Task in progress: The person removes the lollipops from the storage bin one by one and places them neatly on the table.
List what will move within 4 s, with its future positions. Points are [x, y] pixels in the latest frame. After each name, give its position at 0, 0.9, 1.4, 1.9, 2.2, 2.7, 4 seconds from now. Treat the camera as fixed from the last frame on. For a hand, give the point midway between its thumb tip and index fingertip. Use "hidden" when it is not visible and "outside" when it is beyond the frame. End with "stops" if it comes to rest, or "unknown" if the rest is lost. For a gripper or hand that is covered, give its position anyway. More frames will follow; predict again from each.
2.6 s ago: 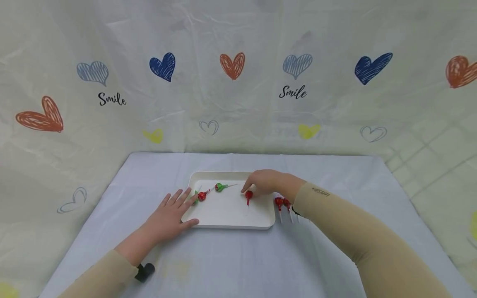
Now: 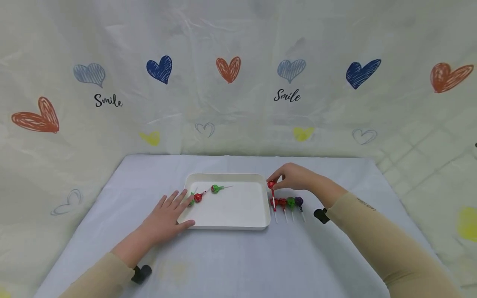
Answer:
red lollipop: [271, 186] [309, 198] stops
right hand: [278, 187] [314, 199] [312, 200] [312, 201] [312, 200] [311, 194] [257, 184]

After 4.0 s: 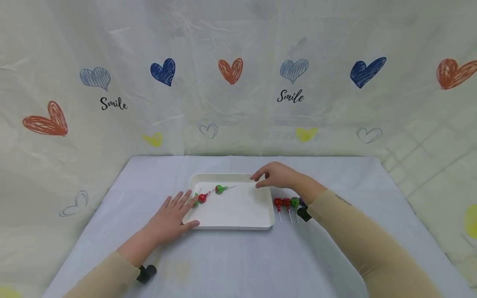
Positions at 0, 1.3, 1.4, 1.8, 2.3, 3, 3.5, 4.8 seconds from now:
green lollipop: [221, 190] [219, 189] [219, 189] [222, 191] [226, 195] [228, 196] [229, 198] [241, 188]
right hand: [260, 185] [225, 190] [224, 191] [227, 193] [231, 198] [232, 197] [233, 199] [246, 188]

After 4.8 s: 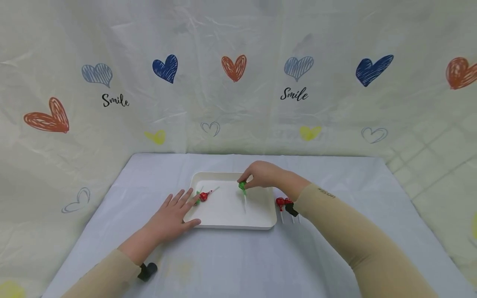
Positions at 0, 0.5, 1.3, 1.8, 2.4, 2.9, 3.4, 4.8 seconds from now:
green lollipop: [243, 187] [271, 185] [326, 199] stops
right hand: [248, 187] [277, 185] [331, 199] [329, 202] [330, 194] [317, 192] [296, 190] [214, 193]

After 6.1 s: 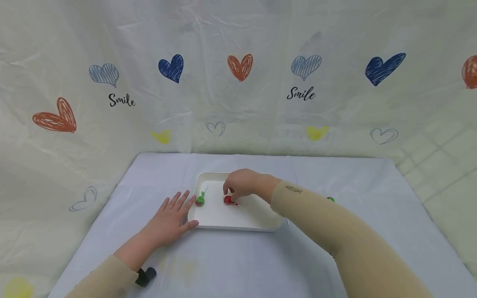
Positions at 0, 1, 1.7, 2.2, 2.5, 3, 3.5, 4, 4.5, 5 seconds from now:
red lollipop: [228, 199] [227, 203] [231, 203] [241, 194] [254, 185] [289, 183] [336, 196] [342, 201] stops
right hand: [235, 200] [231, 204] [236, 205] [246, 195] [259, 186] [294, 183] [340, 195] [347, 202] stops

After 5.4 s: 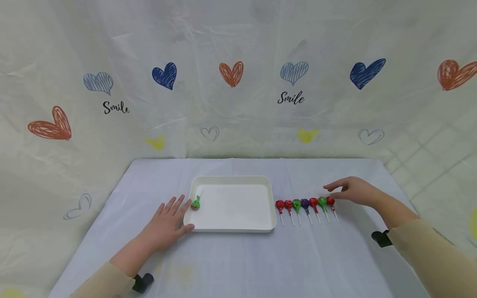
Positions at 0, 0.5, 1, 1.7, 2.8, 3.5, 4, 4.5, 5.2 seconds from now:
green lollipop: [196, 204] [196, 204] [196, 204] [196, 204] [197, 203] [198, 206] [200, 206] [217, 203] [236, 203]
right hand: [333, 194] [309, 189] [272, 189] [225, 195] [205, 205] [205, 207] [205, 208] [223, 205] [241, 201]

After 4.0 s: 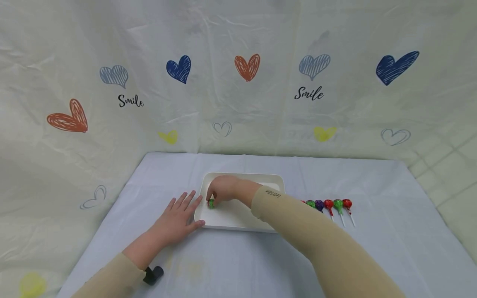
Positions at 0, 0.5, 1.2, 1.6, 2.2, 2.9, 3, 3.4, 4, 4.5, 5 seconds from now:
green lollipop: [212, 204] [229, 201] [248, 202] [248, 202] [249, 202] [256, 197] [258, 195] [276, 187] [329, 197] [363, 204] [359, 206]
right hand: [217, 205] [235, 204] [253, 200] [253, 200] [253, 204] [260, 200] [262, 197] [281, 188] [335, 197] [368, 205] [363, 205]

